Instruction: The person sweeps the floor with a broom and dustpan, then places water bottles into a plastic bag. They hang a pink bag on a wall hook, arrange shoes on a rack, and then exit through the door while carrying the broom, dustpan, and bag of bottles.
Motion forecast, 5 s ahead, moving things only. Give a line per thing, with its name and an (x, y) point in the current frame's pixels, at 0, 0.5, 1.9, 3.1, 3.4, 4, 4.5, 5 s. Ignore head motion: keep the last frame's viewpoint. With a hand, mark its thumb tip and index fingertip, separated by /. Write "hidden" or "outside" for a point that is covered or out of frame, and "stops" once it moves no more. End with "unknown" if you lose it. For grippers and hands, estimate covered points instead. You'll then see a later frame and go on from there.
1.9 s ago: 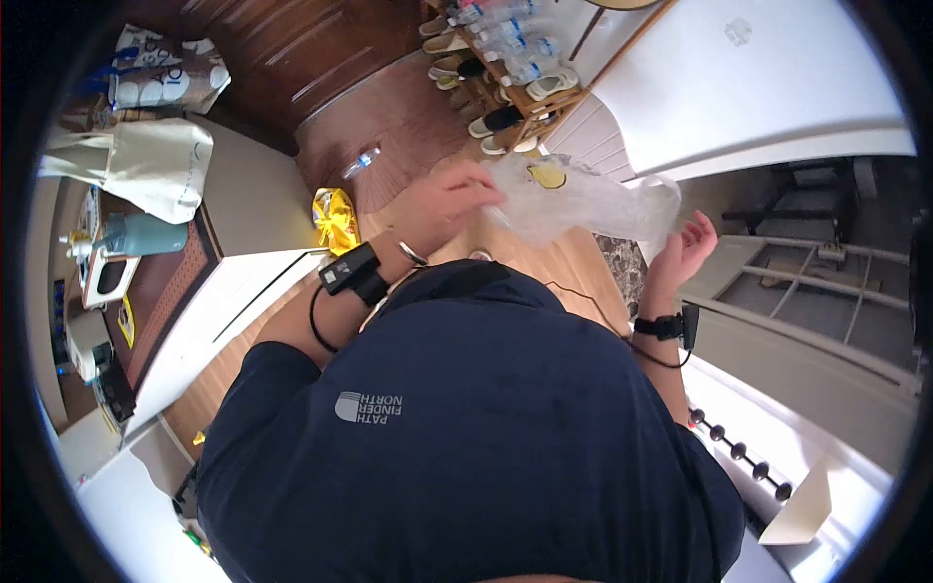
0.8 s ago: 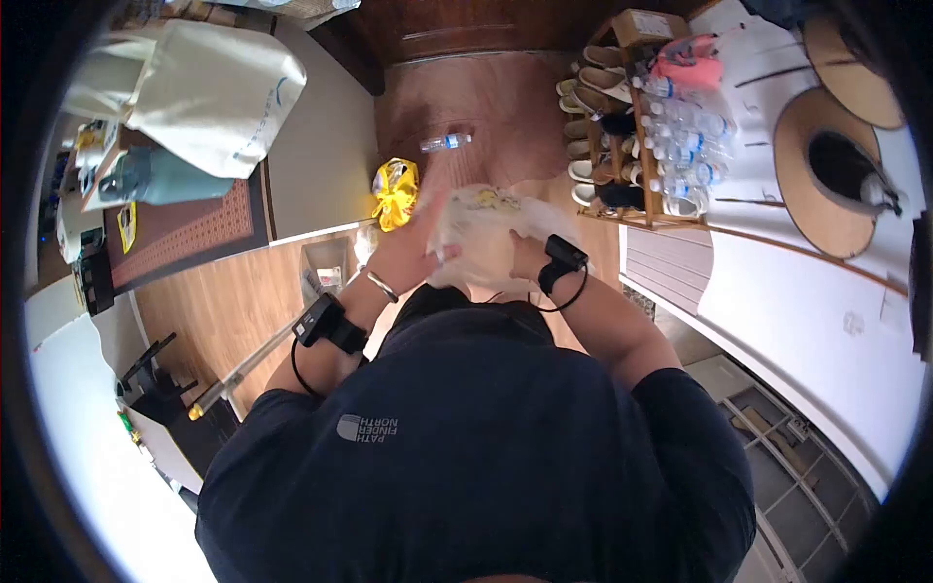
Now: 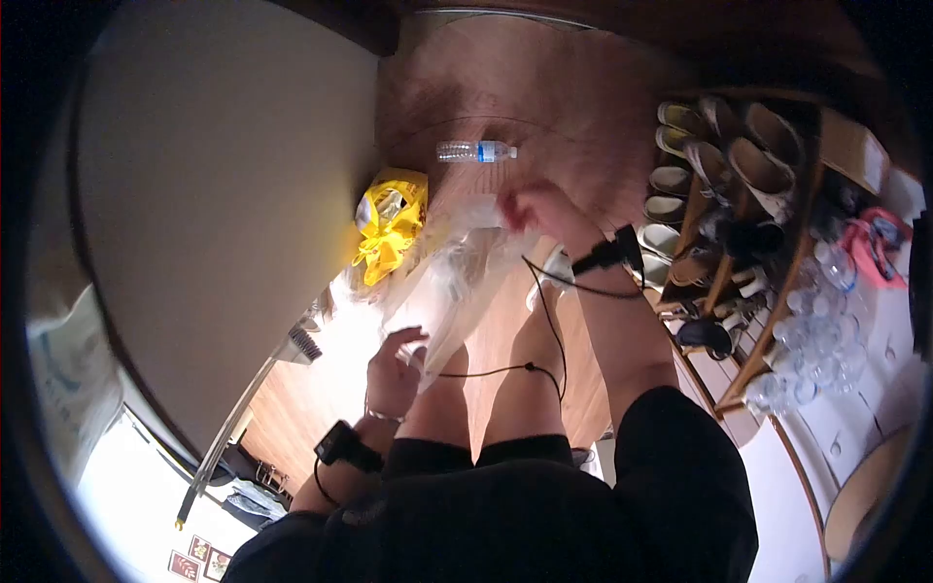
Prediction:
translucent plastic bag: (452, 277) (433, 276) hidden hidden hidden hidden hidden hidden
clear water bottle with blue label: hidden hidden hidden (891, 382) (879, 425) hidden hidden hidden
clear water bottle with blue label: hidden hidden hidden hidden (894, 410) (883, 371) (887, 445) hidden
left hand: (417, 352)/(417, 335) (425, 340)/(436, 323) unknown
right hand: (509, 203)/(500, 211) (504, 174)/(505, 159) (800, 399)/(787, 404) (860, 433)/(853, 409) (853, 465)/(866, 429) (869, 329)/(850, 361) (862, 438)/(857, 429) (885, 424)/(881, 406)

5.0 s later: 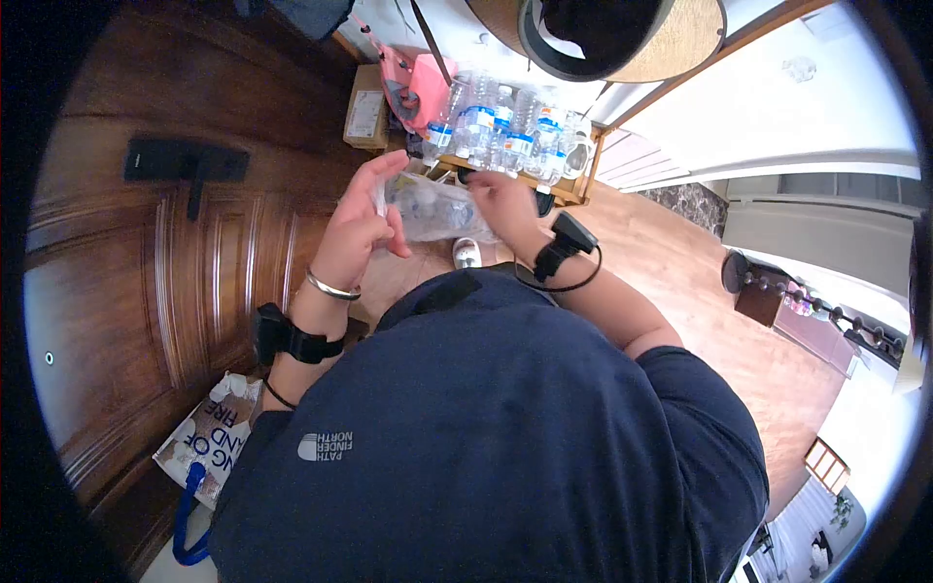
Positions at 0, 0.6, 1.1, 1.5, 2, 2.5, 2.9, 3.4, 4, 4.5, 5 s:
translucent plastic bag: (434, 211) (450, 205) (456, 198) (456, 196) (442, 188) (435, 197) (431, 209) (413, 213) (417, 195) (389, 209) (390, 209)
clear water bottle with blue label: (545, 131) (556, 137) (473, 208) hidden hidden hidden hidden hidden hidden hidden hidden
clear water bottle with blue label: (522, 134) (522, 134) (522, 134) (522, 134) (522, 134) (522, 134) (525, 134) (560, 152) (406, 189) hidden hidden
clear water bottle with blue label: hidden hidden hidden hidden hidden hidden hidden hidden (476, 108) (474, 111) (466, 213)
left hand: (392, 232)/(402, 157) (394, 217)/(407, 152) (407, 215)/(425, 145) (390, 219)/(402, 150) (387, 223)/(397, 156) (394, 242)/(409, 161) (373, 251)/(379, 176) (360, 238)/(368, 167) (360, 245)/(371, 148) (345, 260)/(349, 185) (331, 252)/(339, 173)
right hand: (478, 196)/(483, 183) (550, 166)/(576, 168) (518, 223)/(518, 188) (542, 171)/(559, 175) (549, 178)/(568, 173) (414, 231)/(406, 184) (514, 158)/(535, 166) (565, 168)/(567, 155) (412, 224)/(412, 197) (462, 134)/(505, 106) (512, 224)/(502, 182)

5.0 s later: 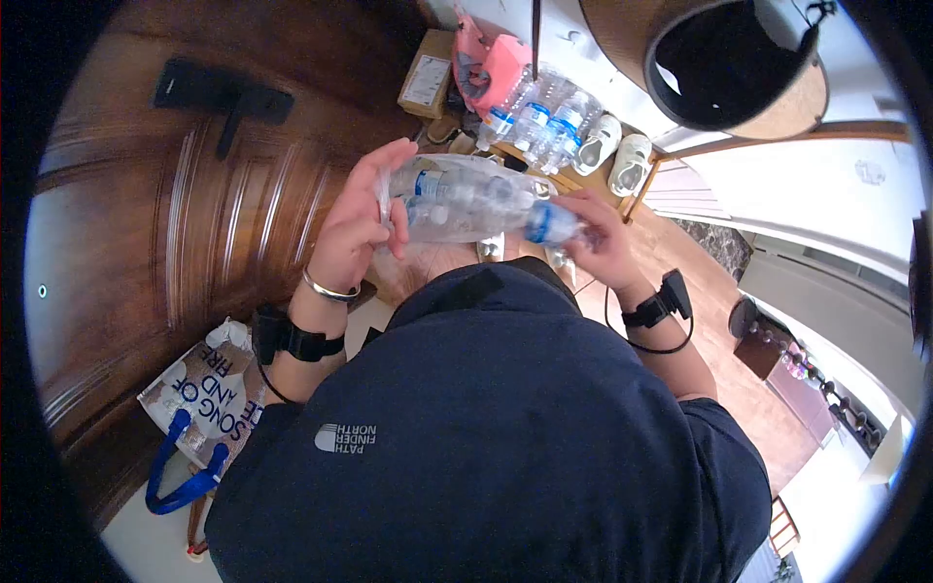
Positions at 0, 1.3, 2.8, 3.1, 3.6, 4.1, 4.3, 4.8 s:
translucent plastic bag: (459, 200) (432, 223) (407, 232) (423, 227) (447, 199) (431, 204) (446, 205) (493, 189)
clear water bottle with blue label: (506, 114) (506, 114) (509, 115) (515, 104) (514, 99) (520, 95) (525, 109) (471, 173)
left hand: (388, 235)/(405, 146) (365, 263)/(374, 178) (335, 294)/(337, 212) (351, 280)/(356, 201) (375, 256)/(386, 178) (364, 238)/(378, 165) (376, 224)/(392, 152) (440, 234)/(468, 129)
right hand: (568, 235)/(568, 189) (549, 168)/(560, 154) (483, 136)/(479, 143) (500, 134)/(497, 139) (487, 108)/(494, 111) (496, 108)/(498, 113) (528, 135)/(523, 136) (508, 196)/(507, 156)

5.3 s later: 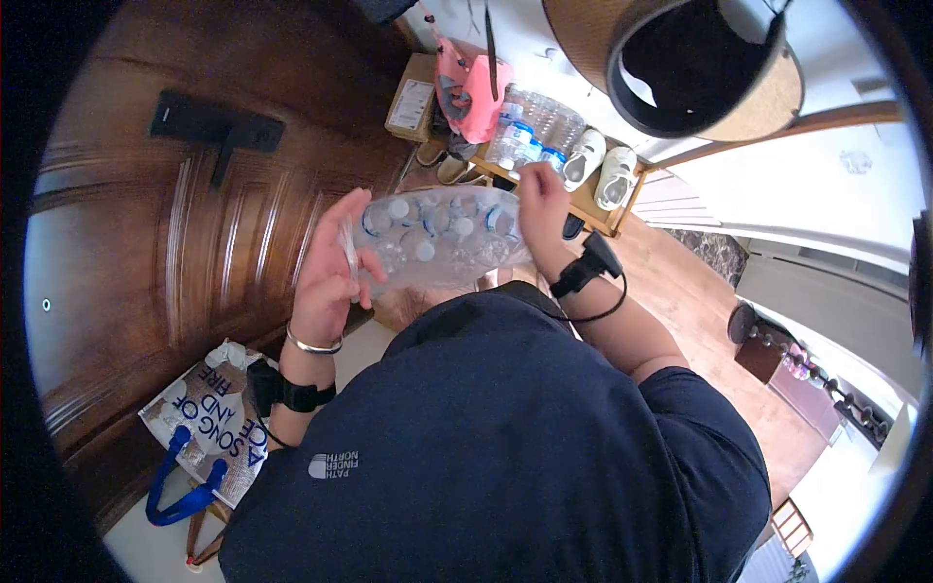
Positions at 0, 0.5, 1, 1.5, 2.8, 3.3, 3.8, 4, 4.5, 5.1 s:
translucent plastic bag: (437, 236) (392, 274) (432, 252) (475, 237) (369, 254) (442, 236) (527, 253) (515, 235) (388, 223) (362, 248)
clear water bottle with blue label: (518, 131) (519, 139) (466, 229) hidden hidden hidden hidden hidden hidden hidden
clear water bottle with blue label: hidden hidden (508, 132) (508, 132) (515, 138) (471, 250) hidden hidden hidden hidden
left hand: (357, 286)/(358, 191) (327, 320)/(326, 235) (347, 291)/(355, 183) (367, 291)/(369, 160) (304, 301)/(308, 222) (330, 244)/(374, 132) (394, 259)/(420, 107) (366, 220)/(395, 122) (284, 253)/(307, 201) (264, 272)/(288, 217)
right hand: (511, 178)/(514, 170) (517, 152)/(509, 160) (525, 244)/(527, 221) (410, 247)/(404, 229) (517, 158)/(532, 172) (519, 273)/(554, 228) (412, 260)/(394, 229) (401, 262)/(382, 233) (527, 175)/(520, 181) (510, 164)/(504, 169)

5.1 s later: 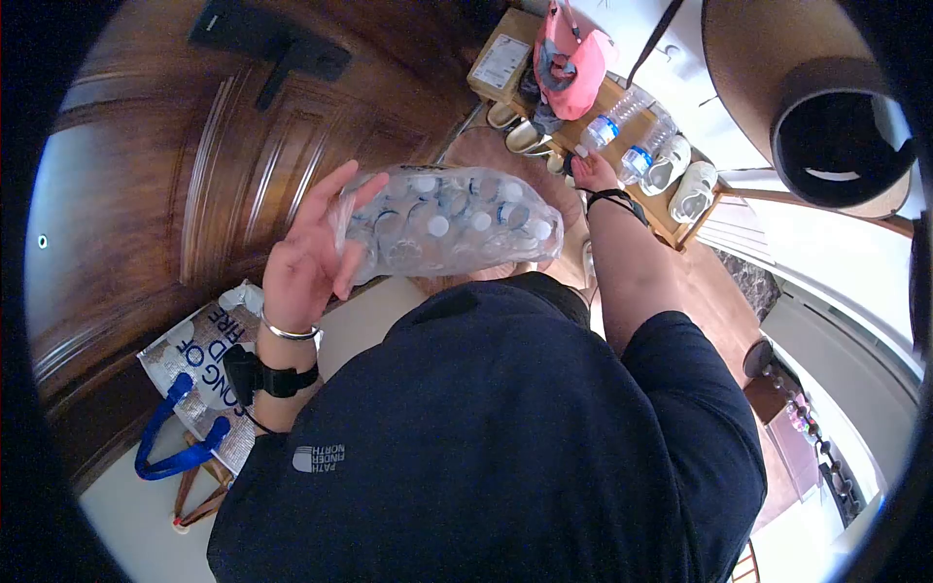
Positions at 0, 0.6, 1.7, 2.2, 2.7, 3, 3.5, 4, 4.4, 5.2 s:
translucent plastic bag: (449, 222) (526, 187) (661, 239) (683, 217) (572, 227) (470, 221) (469, 219) (645, 263) (655, 211) (594, 232)
clear water bottle with blue label: (612, 121) (620, 108) (654, 192) hidden hidden hidden hidden hidden hidden hidden
clear water bottle with blue label: (646, 150) (646, 150) (646, 150) (646, 150) (646, 150) (644, 149) (634, 136) (635, 212) hidden hidden
left hand: (315, 235)/(354, 163) (343, 179)/(393, 101) (602, 191)/(646, 81) (585, 270)/(680, 157) (427, 176)/(473, 90) (348, 227)/(378, 148) (334, 211)/(370, 136) (536, 184)/(570, 70) (695, 426)/(773, 284) (494, 202)/(542, 134)
right hand: (589, 146)/(581, 148) (566, 125)/(565, 126) (667, 247)/(703, 204) (504, 193)/(506, 184) (694, 201)/(693, 183) (608, 182)/(620, 166) (638, 181)/(639, 180) (678, 293)/(705, 254) (657, 230)/(672, 190) (702, 278)/(687, 283)

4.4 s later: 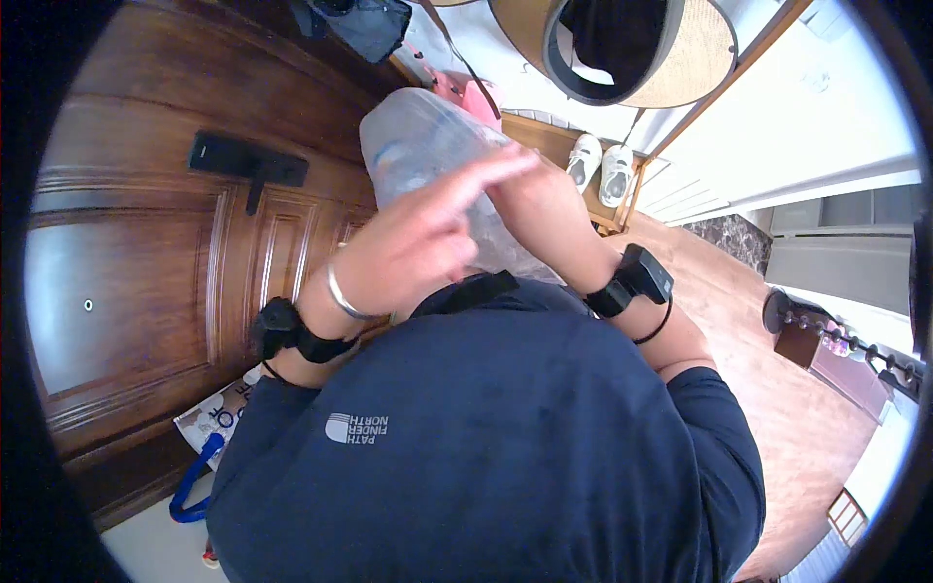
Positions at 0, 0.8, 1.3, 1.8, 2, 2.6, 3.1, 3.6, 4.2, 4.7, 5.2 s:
translucent plastic bag: (437, 168) (467, 215) (451, 196) (445, 191) (462, 178) (494, 180) (491, 187) (508, 215) (550, 312) (542, 432) (578, 497)
left hand: (477, 252)/(517, 157) (379, 208)/(395, 165) (450, 236)/(452, 196) (485, 250)/(473, 220) (492, 247)/(476, 230) (505, 211)/(494, 206) (508, 211)/(531, 204) (546, 268)/(552, 252) (557, 350)/(550, 347) (592, 465)/(581, 464) (622, 506)/(612, 503)
right hand: (495, 191)/(488, 160) (591, 223)/(585, 235) (461, 249)/(460, 251) (498, 236)/(508, 243) (514, 218)/(527, 222) (539, 202)/(544, 211) (552, 221)/(537, 222) (558, 264)/(550, 259) (577, 350)/(571, 351) (579, 430)/(575, 431) (598, 476)/(603, 473)

